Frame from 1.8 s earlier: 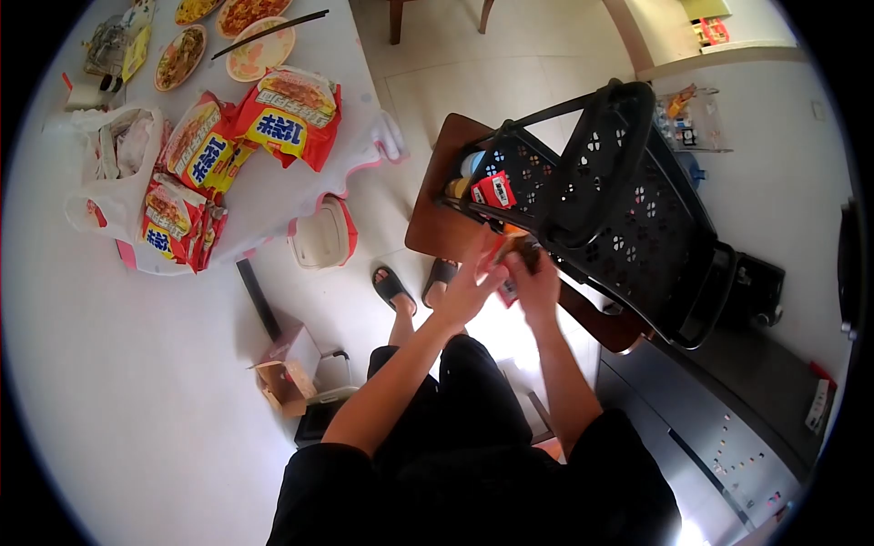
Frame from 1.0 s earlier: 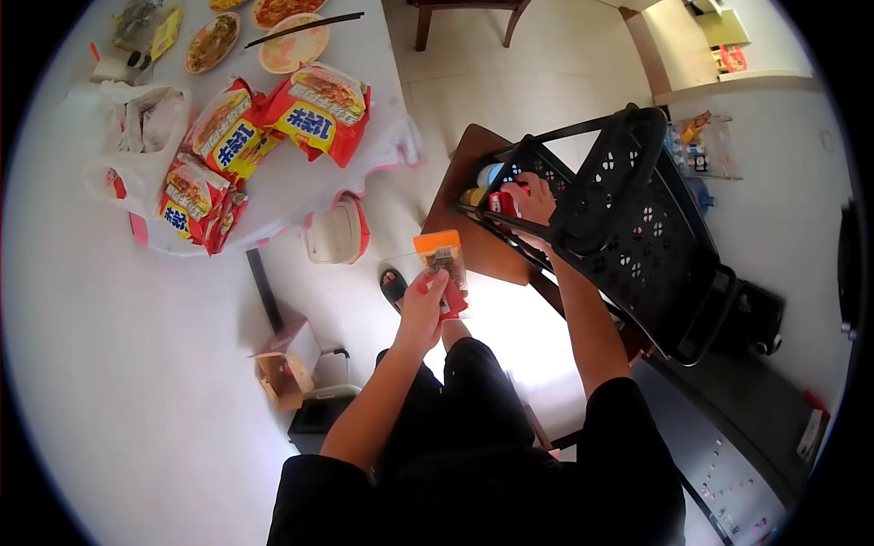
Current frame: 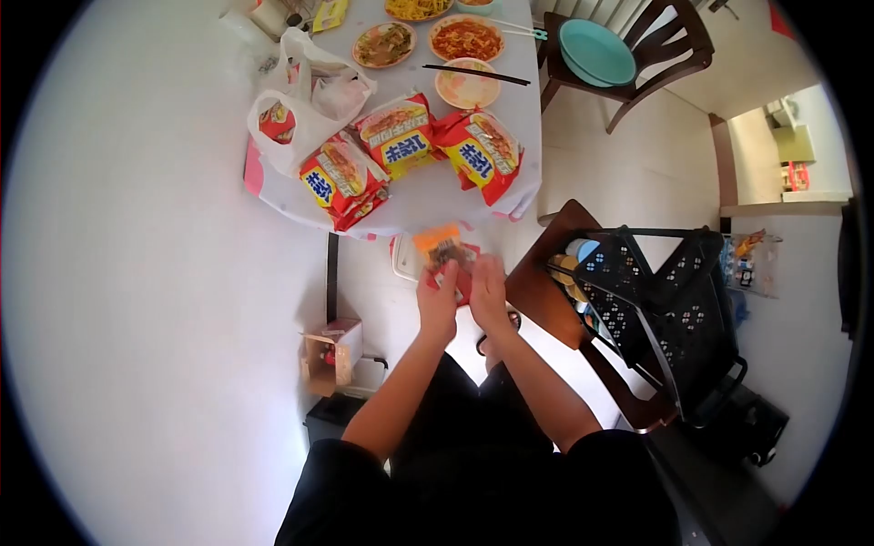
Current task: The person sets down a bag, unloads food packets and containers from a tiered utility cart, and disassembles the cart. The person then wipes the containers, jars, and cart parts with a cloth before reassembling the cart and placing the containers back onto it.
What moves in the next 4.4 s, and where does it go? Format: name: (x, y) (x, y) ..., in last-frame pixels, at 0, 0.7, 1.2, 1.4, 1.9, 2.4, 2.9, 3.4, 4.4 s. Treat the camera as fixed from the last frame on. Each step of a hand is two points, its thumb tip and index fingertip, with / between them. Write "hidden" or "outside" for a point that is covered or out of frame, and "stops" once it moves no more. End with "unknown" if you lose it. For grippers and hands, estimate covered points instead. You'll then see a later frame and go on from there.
orange-topped snack packet: (442, 255) (431, 170) (432, 171) (427, 180) stops
small red packet: (468, 266) (432, 184) (437, 187) (438, 195) stops
white-lidded jar: hidden hidden hidden hidden hidden hidden (582, 339) (536, 296) (535, 288)
left hand: (451, 264)/(446, 256) (431, 204)/(430, 175) (430, 213)/(452, 192) (442, 230)/(460, 206) (554, 326)/(553, 304) (536, 332)/(535, 319) (545, 336)/(539, 318) (529, 299)/(519, 286) (520, 294)/(515, 283)
right hand: (476, 263)/(474, 257) (438, 204)/(440, 190) (494, 292)/(493, 282) (526, 333)/(528, 322) (588, 347)/(608, 338) (600, 316)/(617, 306) (561, 344)/(591, 331) (515, 312)/(547, 290) (554, 274)/(580, 259)

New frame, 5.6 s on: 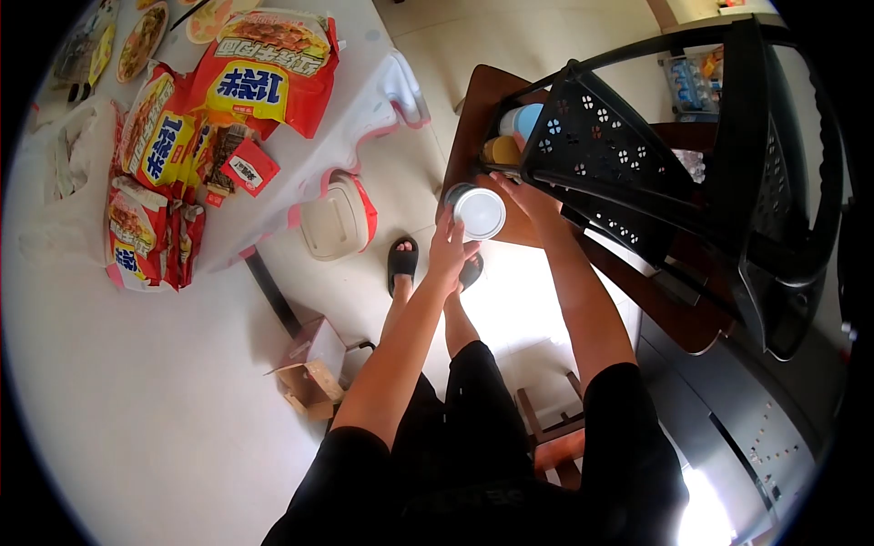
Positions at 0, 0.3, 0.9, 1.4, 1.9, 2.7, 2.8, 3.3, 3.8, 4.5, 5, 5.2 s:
yellow-lidded jar: (503, 152) (506, 156) (524, 190) (517, 224) stops
yellow-lidded jar: hidden hidden (549, 211) (545, 228) (542, 241) stops
white roll: hidden hidden hidden hidden hidden (487, 247) (442, 241) (126, 81) (143, 60) (143, 72) stops
jar with light blue lid: (522, 124) (522, 124) (522, 124) (522, 124) (522, 124) (522, 124) (522, 124) (521, 126) (525, 148) (534, 259) (497, 231) (497, 226)
left hand: (461, 222)/(451, 208) (462, 223)/(450, 208) (459, 222)/(451, 208) (460, 221)/(451, 207) (458, 228)/(450, 215) (491, 273)/(477, 244) (447, 283)/(427, 243) (143, 119)/(114, 94) (146, 72)/(136, 63) (479, 280)/(482, 226) (500, 257)/(484, 199) (506, 252)/(481, 195)
right hand: (491, 175)/(514, 132) (493, 179)/(519, 141) (530, 214)/(571, 186) (506, 240)/(528, 205) (541, 193)/(554, 179) (500, 303)/(505, 273) (522, 261)/(533, 237) (530, 150)/(544, 132) (527, 166)/(541, 146) (520, 284)/(569, 247) (552, 241)/(581, 223) (577, 201)/(605, 188)

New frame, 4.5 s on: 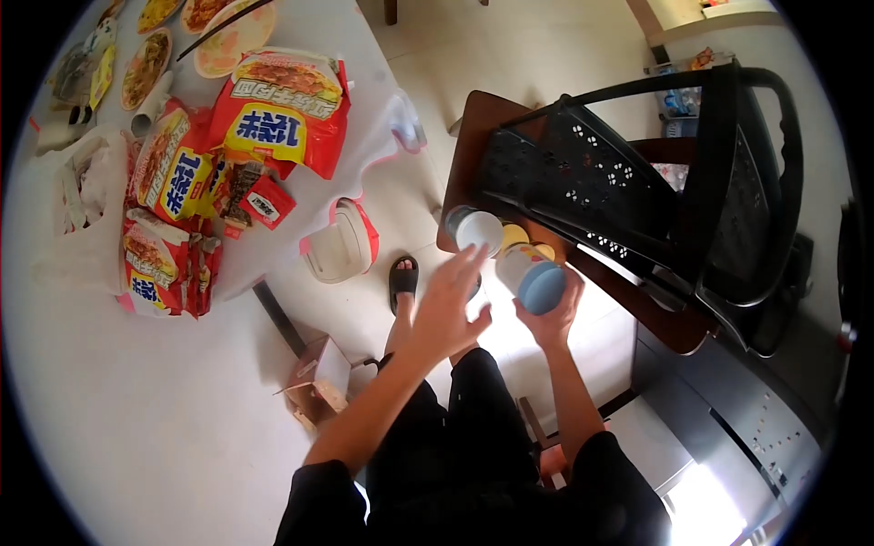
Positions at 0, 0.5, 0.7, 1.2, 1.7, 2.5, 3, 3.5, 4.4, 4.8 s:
jar with light blue lid: (531, 278) (499, 255) (498, 249) (495, 248) stops
white and red canister with navy lid: hidden hidden hidden hidden (577, 284) (603, 464) (598, 513) (598, 504) (581, 497) (625, 502)
blue cloth: hidden hidden hidden hidden (513, 481) (513, 481) (513, 481) (513, 481) (526, 484) (610, 498)
left hand: (483, 301)/(485, 254) (500, 277)/(484, 226) (505, 272)/(482, 222) (489, 275)/(450, 230) (491, 337)/(469, 297) (614, 440)/(600, 428) (585, 516)/(600, 499) (592, 512)/(601, 498) (574, 508)/(581, 493) (617, 514)/(629, 495)
right hand: (519, 301)/(563, 266) (547, 259)/(573, 240) (569, 220)/(595, 205) (562, 207)/(590, 195) (560, 297)/(608, 292) (604, 484)/(622, 467) (602, 523)/(606, 513) (530, 490)/(523, 492) (528, 489)/(526, 486) (609, 513)/(613, 498)

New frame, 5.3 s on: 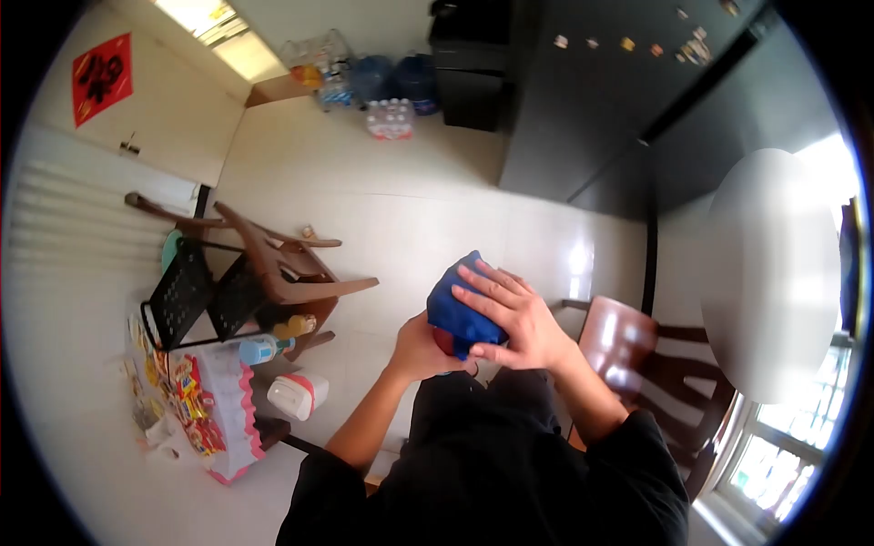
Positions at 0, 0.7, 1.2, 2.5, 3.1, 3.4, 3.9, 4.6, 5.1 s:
white and red canister with navy lid: (448, 334) (381, 161) (292, 134) (181, 109) (131, 165) (136, 184) (133, 174) (137, 202) (137, 213)
blue cloth: (464, 300) (356, 113) (260, 109) (179, 107) (138, 151) (139, 161) (132, 188) (135, 199) (151, 212)
left hand: (475, 360)/(457, 310) (413, 162)/(373, 137) (310, 124)/(279, 126) (192, 98)/(175, 116) (127, 158)/(136, 176) (132, 191)/(136, 199) (130, 169)/(135, 191) (130, 196)/(147, 218) (129, 209)/(145, 236)
right hand: (476, 349)/(462, 289) (374, 110)/(345, 82) (274, 106)/(240, 102) (169, 109)/(174, 115) (137, 148)/(126, 158) (138, 159)/(128, 171) (125, 184)/(131, 200) (132, 199)/(125, 217) (144, 210)/(155, 227)

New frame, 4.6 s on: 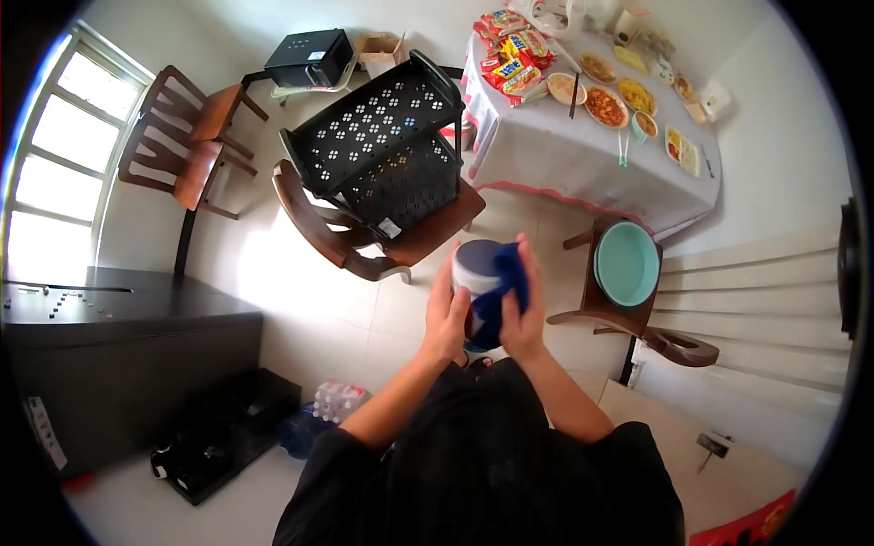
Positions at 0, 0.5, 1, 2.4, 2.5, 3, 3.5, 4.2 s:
white and red canister with navy lid: (478, 280) (458, 251) (511, 246) (447, 321) (448, 320) (452, 302) (476, 257) (525, 184)
blue cloth: (501, 293) (500, 274) (498, 237) (460, 303) (462, 304) (483, 304) (535, 271) (582, 169)
yellow-lidded jar: (442, 293) (442, 293) (442, 293) (444, 289) (446, 292) (473, 285) (530, 241) (591, 139)
left hand: (481, 291)/(448, 243) (447, 246)/(451, 208) (545, 255)/(487, 218) (468, 327)/(433, 318) (468, 326)/(434, 317) (474, 310)/(435, 298) (510, 269)/(456, 243) (557, 197)/(510, 158)
right hand: (501, 291)/(520, 245) (488, 271)/(480, 244) (508, 236)/(491, 247) (446, 300)/(455, 288) (448, 300)/(456, 291) (472, 296)/(479, 288) (526, 260)/(532, 241) (580, 147)/(595, 145)

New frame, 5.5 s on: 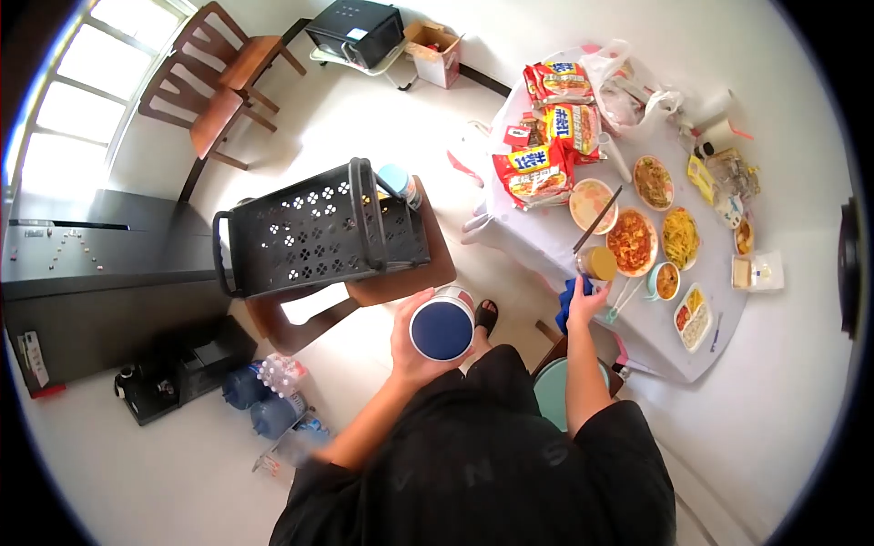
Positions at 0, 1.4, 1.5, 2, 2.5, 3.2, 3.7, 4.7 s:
white and red canister with navy lid: (442, 325) (264, 256) (270, 238) (285, 230) stops
blue cloth: (571, 303) (463, 337) (458, 342) (434, 348) (348, 377) (345, 401) (320, 391) (293, 398)
small silver sachet: (355, 276) (355, 276) (355, 276) (355, 276) (352, 273) (347, 269) (338, 348) (299, 354)
left hand: (469, 349)/(426, 295) (291, 263)/(232, 242) (296, 243)/(243, 226) (286, 318)/(248, 299) (343, 368)/(340, 361) (345, 404)/(346, 387) (301, 370)/(324, 362) (289, 379)/(297, 360)
right hand: (580, 277)/(603, 280) (476, 302)/(452, 310) (468, 316)/(450, 316) (438, 342)/(439, 317) (362, 330)/(359, 323) (349, 273)/(353, 271) (350, 342)/(336, 343) (312, 352)/(316, 350)

